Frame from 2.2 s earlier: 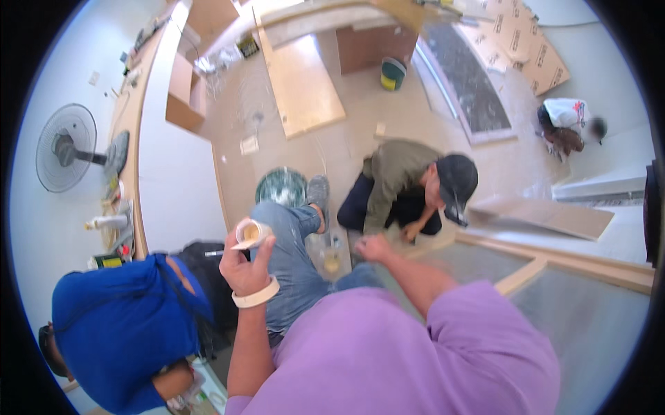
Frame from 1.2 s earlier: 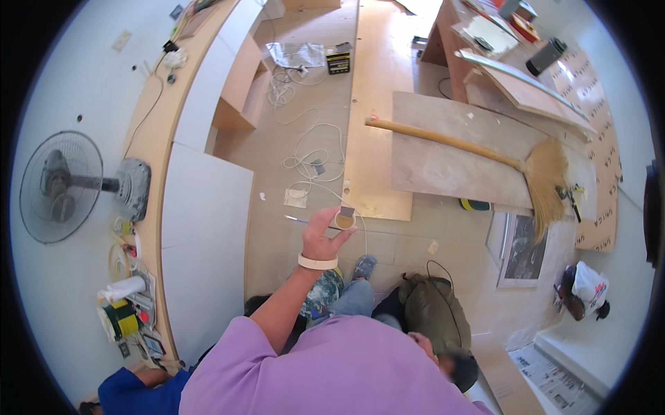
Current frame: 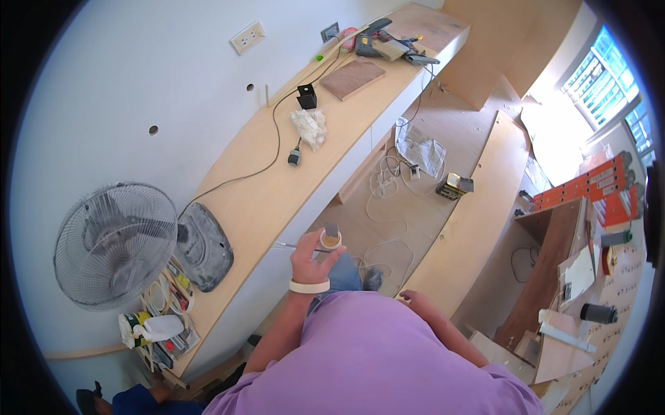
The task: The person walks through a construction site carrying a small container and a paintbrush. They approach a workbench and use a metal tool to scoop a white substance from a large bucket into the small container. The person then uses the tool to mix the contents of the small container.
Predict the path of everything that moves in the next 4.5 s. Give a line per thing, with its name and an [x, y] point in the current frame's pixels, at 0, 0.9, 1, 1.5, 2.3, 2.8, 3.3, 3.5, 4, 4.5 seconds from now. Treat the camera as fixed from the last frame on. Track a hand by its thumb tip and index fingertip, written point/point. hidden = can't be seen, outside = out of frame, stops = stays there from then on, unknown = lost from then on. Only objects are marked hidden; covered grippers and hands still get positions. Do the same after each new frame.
small plastic cup of tan paint: [330, 240] [439, 114] [452, 113] [501, 101] [498, 82] [475, 100] [472, 97] [480, 94] [512, 61] [533, 60]
thin paintbrush: [296, 247] [419, 99] [434, 98] [486, 87] [487, 73] [476, 82] [466, 89] [473, 86] [505, 50] [536, 57]
gray and tan flat stirring strip: [331, 230] [444, 111] [456, 109] [503, 99] [500, 83] [474, 99] [471, 94] [478, 92] [509, 59] [518, 75]
left hand: [341, 249]/[325, 231] [441, 125]/[440, 107] [456, 123]/[453, 108] [503, 108]/[499, 96] [500, 87]/[498, 79] [478, 105]/[474, 99] [476, 104]/[470, 97] [484, 100]/[478, 94] [516, 68]/[513, 62] [533, 67]/[539, 64]
right hand: [395, 300]/[401, 295] [423, 284]/[420, 292] [433, 275]/[431, 281] [511, 211]/[510, 215] [523, 141]/[524, 147] [476, 131]/[476, 138] [471, 130]/[470, 134] [470, 129]/[469, 131] [491, 146]/[489, 152] [456, 134]/[452, 135]

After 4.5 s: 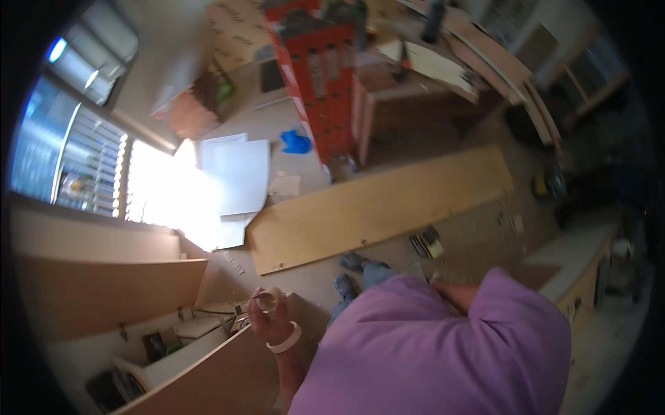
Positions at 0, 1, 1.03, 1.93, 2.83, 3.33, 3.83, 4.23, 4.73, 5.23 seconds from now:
small plastic cup of tan paint: [268, 301] [534, 217] [538, 217] [596, 197] [606, 172] [605, 148] [605, 138] [605, 133] [605, 130] [609, 142]
thin paintbrush: [249, 299] [537, 198] [541, 197] [595, 177] [605, 157] [603, 135] [603, 126] [603, 123] [603, 120] [617, 137]
gray and tan flat stirring strip: [394, 304] [531, 218] [535, 218] [596, 198] [606, 172] [606, 149] [606, 139] [606, 134] [605, 131] [617, 145]
narrow black and tan scraper strip: hidden hidden hidden hidden [578, 247] [577, 221] [592, 182] [610, 169] [620, 165] hidden
left hand: [284, 291]/[262, 284] [529, 229]/[538, 215] [533, 229]/[542, 215] [593, 201]/[599, 195] [605, 176]/[608, 169] [604, 151]/[607, 147] [604, 140]/[607, 137] [605, 136]/[607, 133] [605, 133]/[605, 130] [609, 143]/[609, 139]
right hand: [425, 289]/[424, 291] [440, 356]/[438, 352] [441, 354]/[439, 350] [519, 287]/[514, 286] [576, 252]/[574, 247] [579, 224]/[575, 220] [593, 183]/[591, 187] [608, 169]/[607, 171] [617, 167]/[616, 167] [591, 181]/[589, 188]

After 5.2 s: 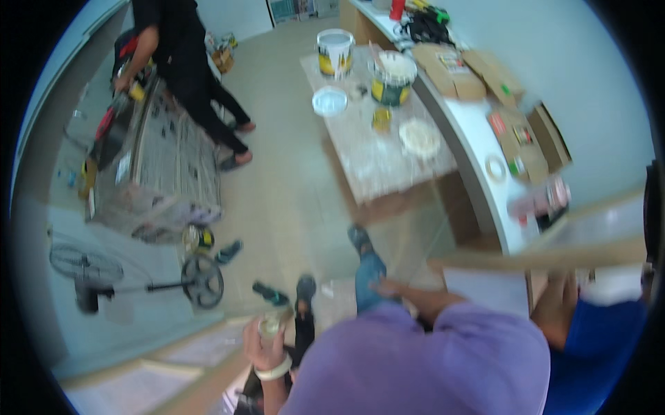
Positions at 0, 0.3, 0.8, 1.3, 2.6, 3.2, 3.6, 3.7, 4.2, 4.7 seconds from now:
small plastic cup of tan paint: [270, 327] [262, 175] [275, 104] [249, 61] [299, 30] [309, 27] [316, 26] [317, 26] [322, 27] [323, 30]
thin paintbrush: [232, 313] [232, 172] [247, 102] [225, 59] [294, 22] [304, 18] [311, 15] [312, 15] [319, 16] [319, 19]
gray and tan flat stirring strip: [270, 298] [269, 168] [277, 100] [252, 58] [305, 30] [313, 14] [317, 13] [318, 14] [328, 25] [316, 15]
narrow black and tan scraper strip: hidden hidden hidden [358, 187] [316, 25] [315, 17] [316, 16] [317, 17] hidden hidden
left hand: [277, 331]/[257, 322] [277, 181]/[258, 162] [285, 110]/[276, 96] [256, 67]/[252, 55] [294, 33]/[304, 28] [305, 30]/[315, 25] [312, 29]/[322, 22] [313, 29]/[323, 23] [317, 30]/[328, 24] [316, 32]/[327, 28]
right hand: [366, 285]/[375, 275] [377, 267]/[383, 265] [389, 242]/[386, 242] [358, 182]/[364, 180] [314, 23]/[318, 26] [312, 14]/[314, 16] [315, 13]/[318, 15] [317, 14]/[321, 16] [331, 24]/[329, 31] [309, 19]/[312, 16]

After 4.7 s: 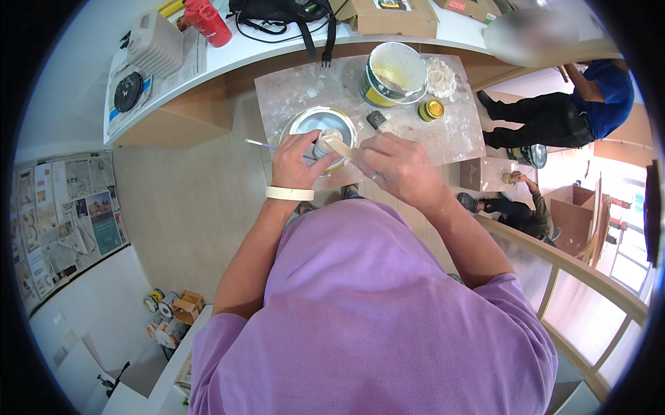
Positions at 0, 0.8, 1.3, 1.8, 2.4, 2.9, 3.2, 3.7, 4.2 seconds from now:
small plastic cup of tan paint: [327, 142] [320, 144] [317, 141] [311, 138] [302, 127] [301, 128] [306, 135] [306, 131] [310, 129]
thin paintbrush: [272, 147] [265, 150] [262, 151] [257, 149] [247, 142] [247, 143] [250, 146] [248, 146] [253, 141]
gray and tan flat stirring strip: [345, 150] [341, 152] [346, 131] [341, 131] [326, 139] [323, 142] [330, 135] [348, 121] [344, 116]
narrow black and tan scraper strip: hidden [388, 168] hidden hidden hidden hidden hidden [404, 146] [399, 142]
left hand: [333, 157]/[320, 133] [325, 159]/[313, 135] [325, 153]/[311, 129] [321, 148]/[305, 124] [315, 142]/[298, 119] [313, 143]/[296, 122] [315, 148]/[298, 125] [316, 146]/[297, 124] [320, 144]/[302, 121]
right hand: [366, 166]/[365, 159] [370, 165]/[365, 156] [373, 133]/[373, 142] [373, 128]/[374, 139] [365, 172]/[348, 153] [364, 172]/[345, 154] [365, 168]/[350, 148] [374, 142]/[374, 132] [366, 133]/[368, 127]

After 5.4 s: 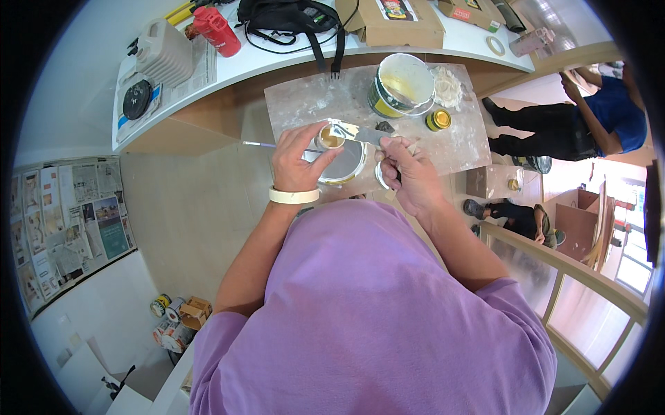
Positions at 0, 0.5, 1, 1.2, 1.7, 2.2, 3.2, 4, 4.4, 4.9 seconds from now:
small plastic cup of tan paint: [329, 138] [329, 142] [302, 154] [297, 151] [304, 154] [282, 157] [265, 167] [318, 156] [320, 157] [315, 154]
thin paintbrush: [270, 146] [271, 150] [258, 169] [258, 167] [270, 172] [249, 177] [225, 186] [267, 152] stops
gray and tan flat stirring strip: [359, 133] [380, 118] [413, 171] [410, 165] [409, 164] [407, 161] [407, 161] hidden hidden hidden
narrow black and tan scraper strip: [399, 173] hidden hidden hidden hidden [418, 165] hidden [354, 148] [337, 150] [328, 149]
left hand: [337, 150]/[324, 124] [336, 154]/[323, 128] [314, 166]/[298, 145] [311, 164]/[294, 144] [319, 165]/[299, 146] [296, 166]/[277, 151] [273, 176]/[258, 158] [319, 167]/[313, 144] stops
right hand: [386, 139]/[387, 148] [407, 131]/[405, 139] [424, 178]/[421, 183] [423, 167]/[421, 174] [420, 161]/[421, 171] [423, 133]/[411, 147] [342, 148]/[342, 148] [373, 137]/[374, 145] [357, 142]/[356, 141] [344, 151]/[343, 143]

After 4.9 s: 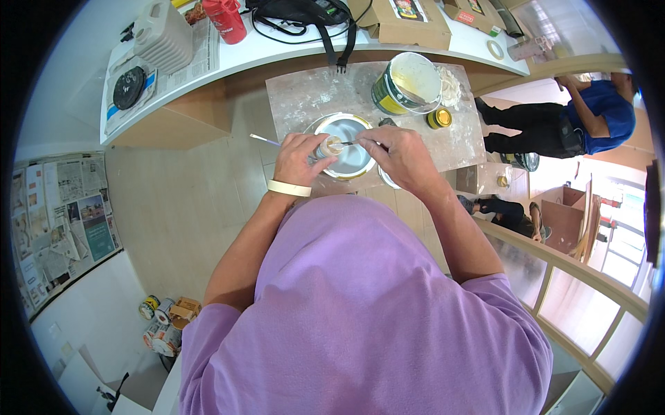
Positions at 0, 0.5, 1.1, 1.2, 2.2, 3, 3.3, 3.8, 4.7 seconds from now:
narrow black and tan scraper strip: [349, 143] [347, 139] [362, 136] [358, 138] [370, 140] [351, 140] stops
right hand: [366, 145]/[364, 137] [363, 139]/[360, 134] [378, 133]/[375, 132] [372, 135]/[370, 134] [395, 131]/[392, 141] [368, 143]/[364, 136] [367, 141]/[362, 134] [365, 142]/[360, 137] [377, 134]/[369, 134]

